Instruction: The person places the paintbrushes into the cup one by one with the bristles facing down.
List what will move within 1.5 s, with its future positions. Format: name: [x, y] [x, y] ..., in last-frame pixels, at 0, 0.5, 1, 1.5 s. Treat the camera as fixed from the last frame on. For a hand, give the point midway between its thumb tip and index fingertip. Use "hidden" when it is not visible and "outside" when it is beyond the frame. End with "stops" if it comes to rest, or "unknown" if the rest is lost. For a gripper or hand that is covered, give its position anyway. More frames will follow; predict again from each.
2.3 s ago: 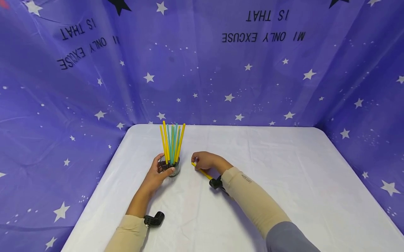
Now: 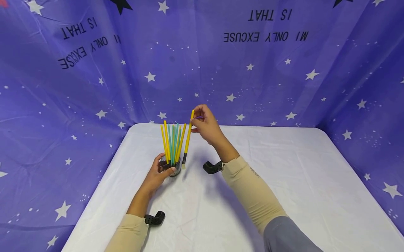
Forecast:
yellow-handled paintbrush: [188, 139] [182, 142] [179, 147] [183, 149]
right hand: [191, 115] [187, 120] [182, 133] [183, 153]

